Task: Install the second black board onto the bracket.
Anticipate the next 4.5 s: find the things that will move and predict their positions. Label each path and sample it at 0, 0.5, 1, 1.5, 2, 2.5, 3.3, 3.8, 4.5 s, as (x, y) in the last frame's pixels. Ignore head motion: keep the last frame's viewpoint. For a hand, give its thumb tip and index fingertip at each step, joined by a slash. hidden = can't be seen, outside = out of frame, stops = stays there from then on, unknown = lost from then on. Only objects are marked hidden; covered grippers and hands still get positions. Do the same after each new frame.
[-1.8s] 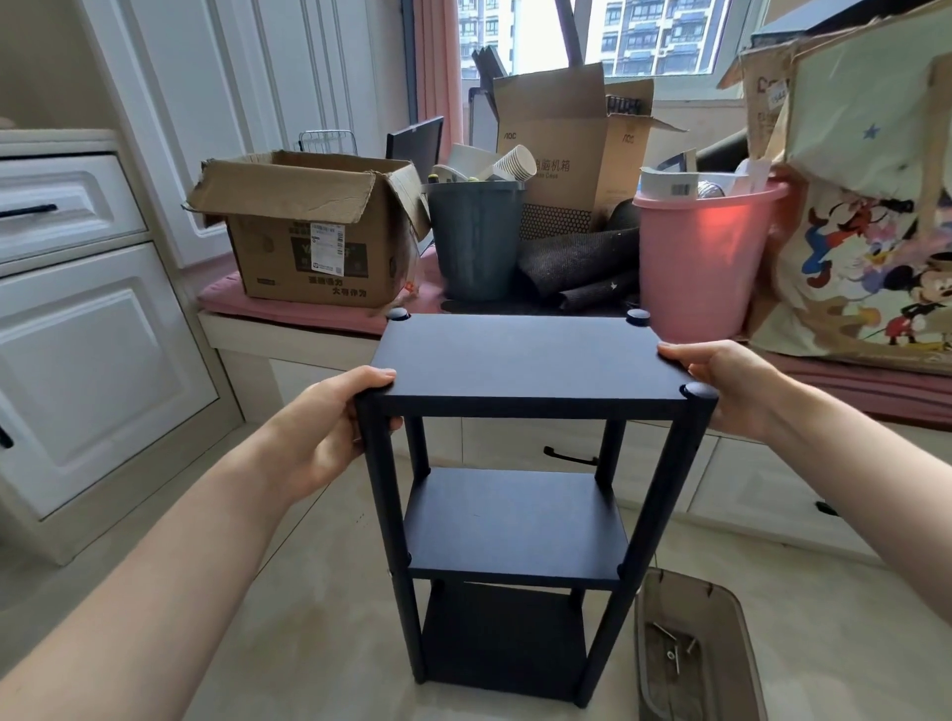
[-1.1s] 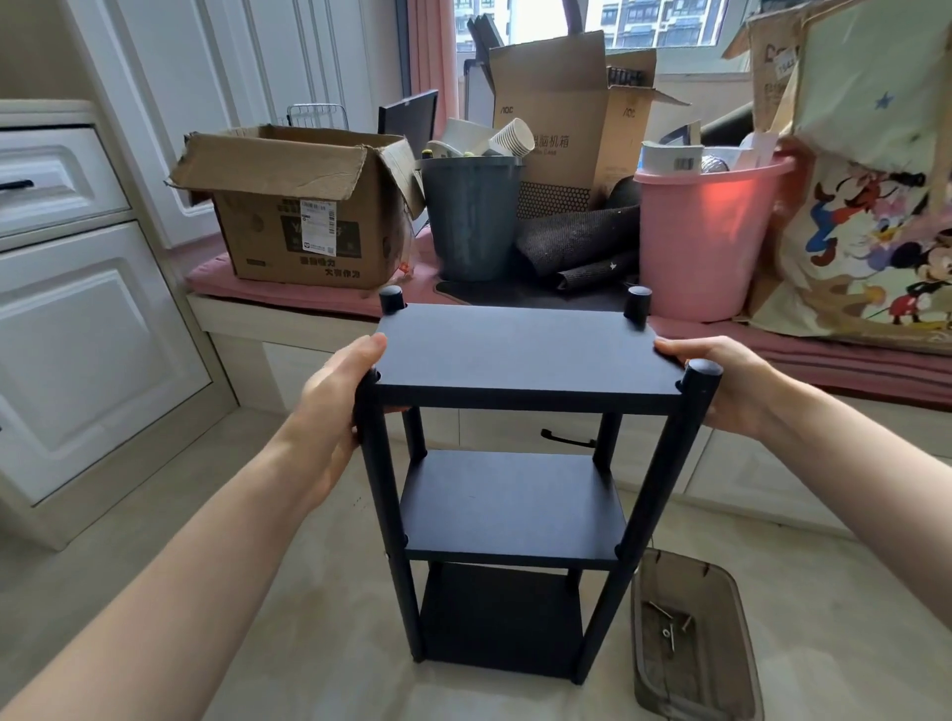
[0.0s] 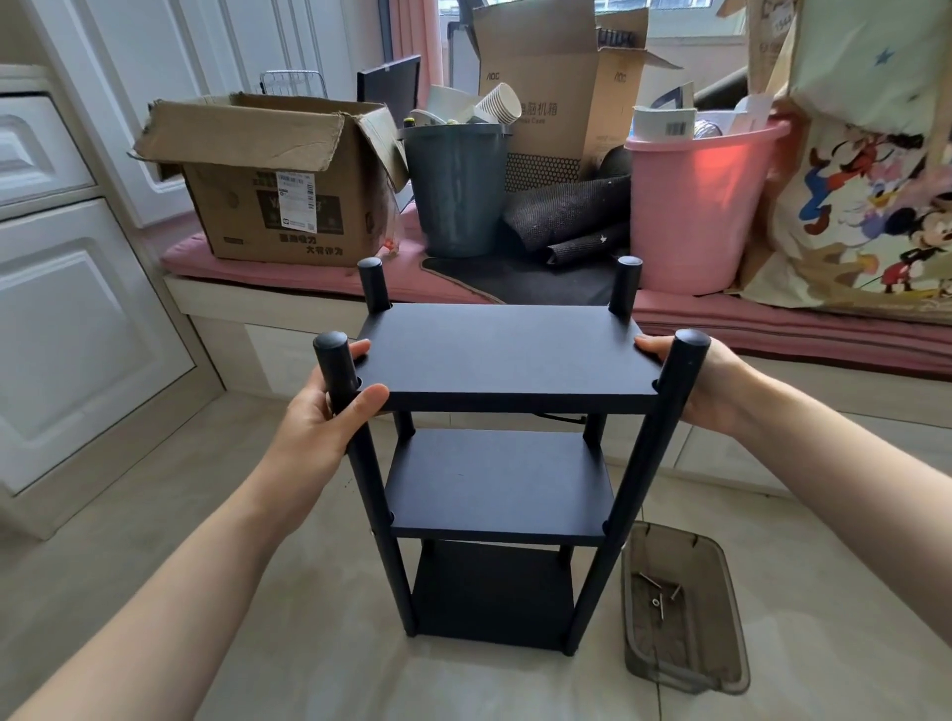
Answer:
black shelf board: (503, 354) (471, 357) (437, 368) (434, 377) (435, 383) (435, 387) (445, 381) (445, 381) (450, 373)
black four-post rack frame: (498, 488) (475, 494) (455, 519) (456, 561) (464, 559) (459, 562) (471, 546) (472, 550) (477, 536)
left hand: (384, 388)/(375, 344) (339, 362)/(332, 338) (380, 418)/(311, 344) (549, 512)/(480, 383) (549, 520)/(531, 425) (553, 525)/(539, 428) (573, 502)/(502, 393) (570, 502)/(500, 399) (575, 476)/(548, 393)
right hand: (632, 345)/(626, 347) (606, 370)/(588, 371) (548, 401)/(534, 394) (547, 396)/(542, 407) (554, 404)/(528, 408) (554, 411)/(534, 409) (559, 415)/(538, 402) (562, 418)/(542, 399) (575, 408)/(547, 396)

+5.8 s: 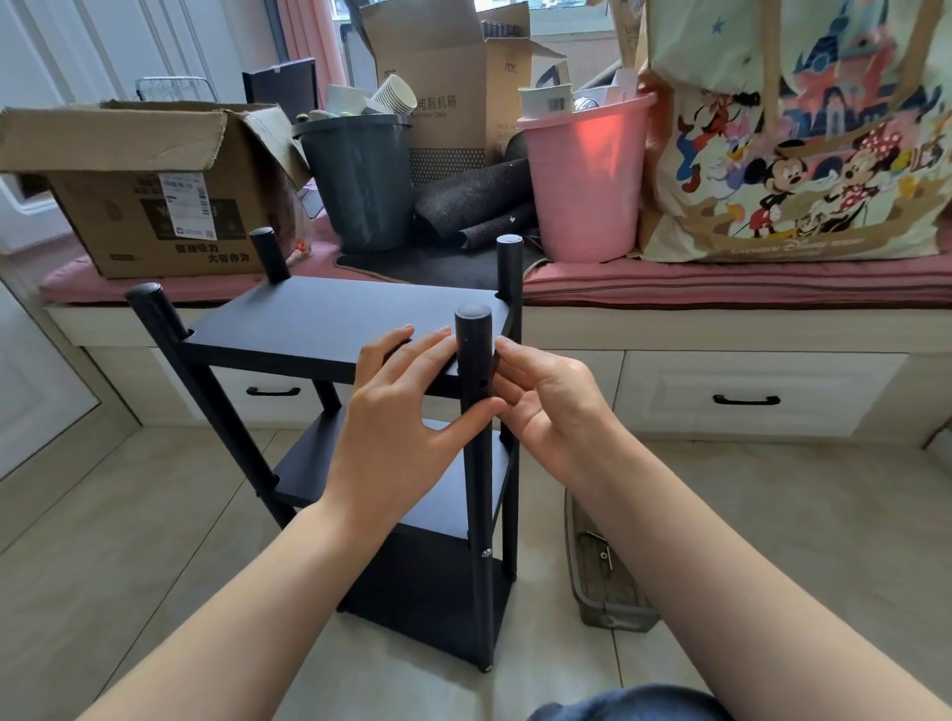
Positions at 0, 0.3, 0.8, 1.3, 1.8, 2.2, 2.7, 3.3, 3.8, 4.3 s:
black shelf board: (345, 327) (347, 327) (359, 324) (375, 324) (370, 326) (377, 327) (376, 329) (364, 329) (345, 330) (327, 335)
black four-post rack frame: (405, 483) (406, 481) (425, 470) (439, 464) (435, 470) (438, 472) (439, 464) (432, 478) (392, 494) (365, 499)
translucent gray plastic bin: (608, 569) (608, 569) (608, 569) (626, 543) (574, 630) stops
silver screw: hidden hidden hidden hidden hidden hidden hidden (558, 616) (549, 481) (483, 406)
left hand: (496, 401)/(456, 341) (499, 395)/(456, 339) (510, 380)/(460, 333) (516, 362)/(468, 322) (516, 363)/(469, 319) (516, 359)/(475, 322) (514, 361)/(472, 321) (510, 368)/(472, 327) (499, 403)/(459, 350) (494, 413)/(460, 345)
right hand: (494, 345)/(475, 346) (501, 342)/(480, 342) (607, 465)/(598, 463) (589, 579)/(585, 594) (541, 657)/(535, 666) (578, 626)/(579, 623) (558, 618)/(553, 621) (552, 616)/(555, 610) (569, 480)/(576, 496) (498, 413)/(502, 407)

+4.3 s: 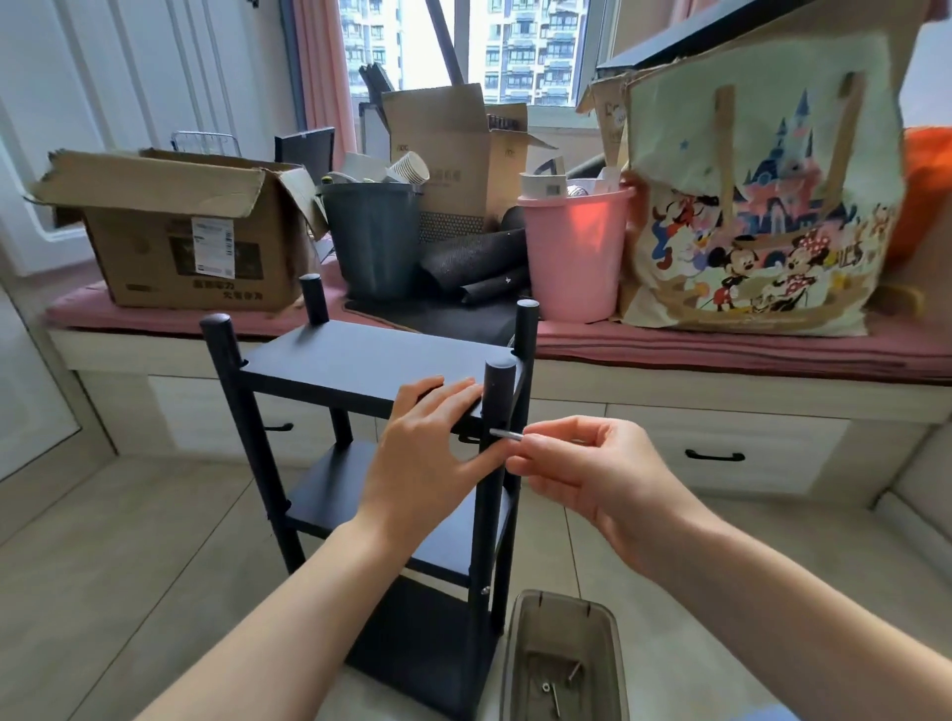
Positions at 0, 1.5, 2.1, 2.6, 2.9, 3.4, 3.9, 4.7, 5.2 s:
left hand: (516, 440)/(482, 385) (501, 440)/(468, 381) stops
right hand: (522, 440)/(521, 436) (495, 443)/(505, 437) (491, 438)/(500, 431) (489, 435)/(500, 427) (490, 434)/(498, 425) (488, 434)/(499, 428) (489, 434)/(498, 430) (486, 436)/(495, 427) (482, 437)/(480, 383)

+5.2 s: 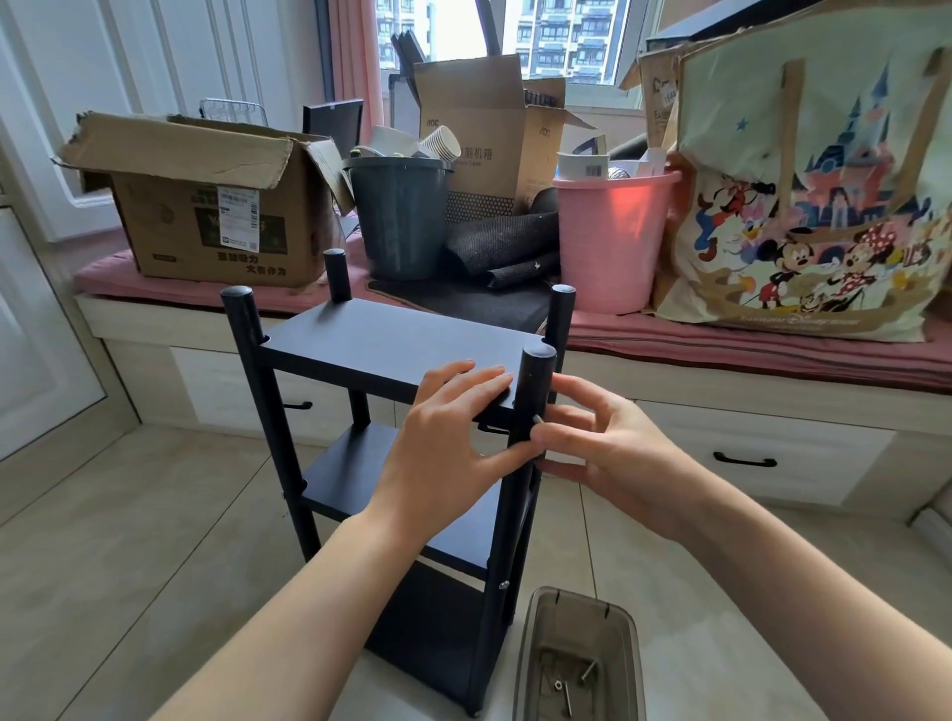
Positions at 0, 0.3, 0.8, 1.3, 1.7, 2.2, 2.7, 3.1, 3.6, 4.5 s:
left hand: (542, 436)/(507, 375) (474, 387)/(430, 335) (486, 378)/(481, 391) (497, 386)/(504, 395) stops
right hand: (524, 435)/(520, 375) (531, 441)/(524, 379) (530, 439)/(522, 387) (529, 437)/(530, 386) (525, 432)/(546, 426) (521, 422)/(540, 423) (524, 426)/(539, 423) (529, 425)/(538, 419) (527, 426)/(541, 422) (523, 414)/(558, 362)

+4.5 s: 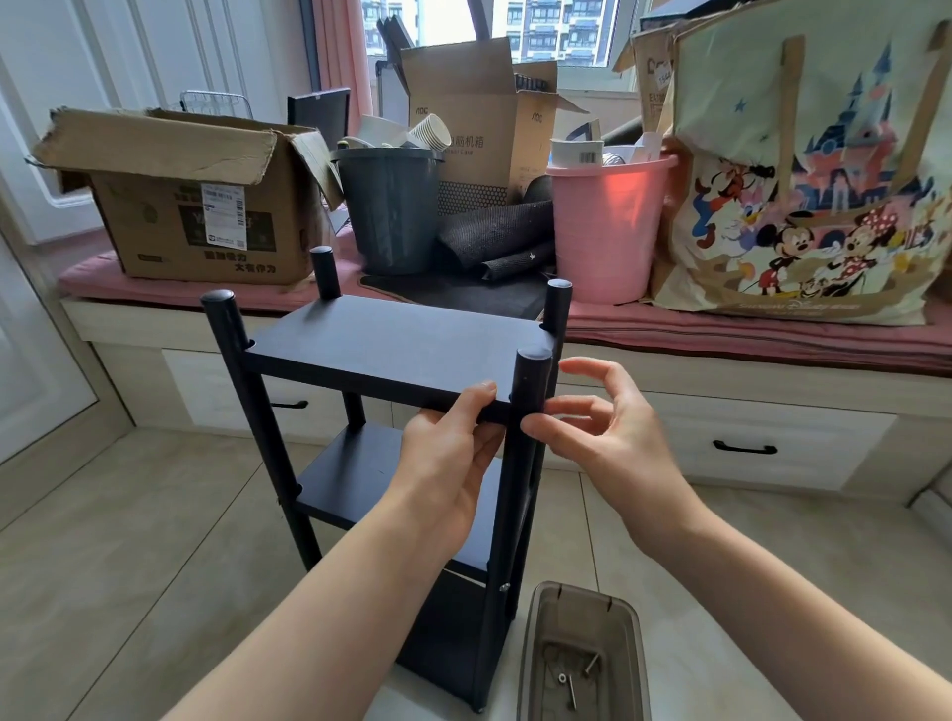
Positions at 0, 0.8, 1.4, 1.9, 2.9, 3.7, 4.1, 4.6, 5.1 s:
black shelf board: (391, 351) (401, 349) (403, 350) (403, 349) (405, 348) (146, 338) (62, 349) (92, 361) (174, 379)
black four-post rack frame: (408, 501) (426, 508) (428, 507) (427, 504) (429, 506) (299, 466) (242, 458) (270, 442) (324, 450)
silver screw: (528, 422) (516, 428) (517, 430) (519, 432) (510, 435) (292, 381) (219, 368) (227, 365) (263, 396)
left hand: (491, 388)/(496, 396) (464, 390)/(438, 405) (523, 433)/(521, 372) (531, 434)/(527, 383) (517, 431)/(508, 373) (298, 380)/(279, 325) (234, 366)/(209, 329) (249, 367)/(210, 330) (281, 397)/(244, 346)
right hand: (519, 418)/(554, 362) (508, 447)/(512, 375) (531, 391)/(513, 369) (517, 365)/(482, 375) (514, 369)/(488, 366) (277, 310)/(307, 300) (201, 302)/(215, 296) (212, 309)/(215, 313) (247, 331)/(260, 328)

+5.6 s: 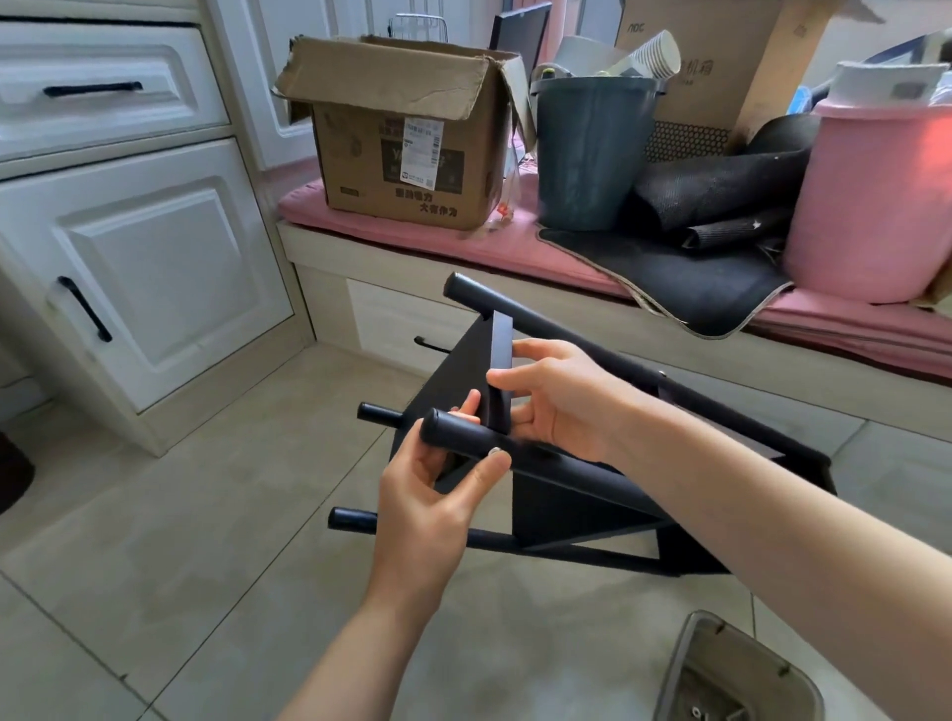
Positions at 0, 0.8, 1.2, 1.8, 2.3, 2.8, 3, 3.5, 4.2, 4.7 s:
black shelf board: (461, 389) (463, 475) (440, 496) (444, 525) (453, 529) (457, 530) (457, 534) (444, 546) (395, 543) (366, 538)
black four-post rack frame: (580, 476) (598, 502) (572, 507) (594, 532) (606, 535) (604, 539) (606, 540) (593, 547) (537, 556) (498, 537)
small silver nut: hidden hidden hidden hidden hidden hidden hidden (689, 649) (497, 514) (396, 514)
left hand: (504, 457)/(478, 405) (467, 499)/(454, 469) (438, 511)/(429, 486) (430, 524)/(422, 508) (436, 523)/(429, 505) (433, 521)/(429, 508) (433, 524)/(429, 511) (424, 535)/(416, 519) (378, 549)/(370, 528) (347, 571)/(341, 559)
right hand: (483, 384)/(495, 346) (471, 455)/(472, 420) (454, 476)/(451, 450) (630, 582)/(620, 578) (693, 706)/(701, 704) (693, 712)/(700, 708) (692, 705)/(698, 704) (689, 664)/(684, 658) (494, 512)/(497, 522) (397, 514)/(394, 514)

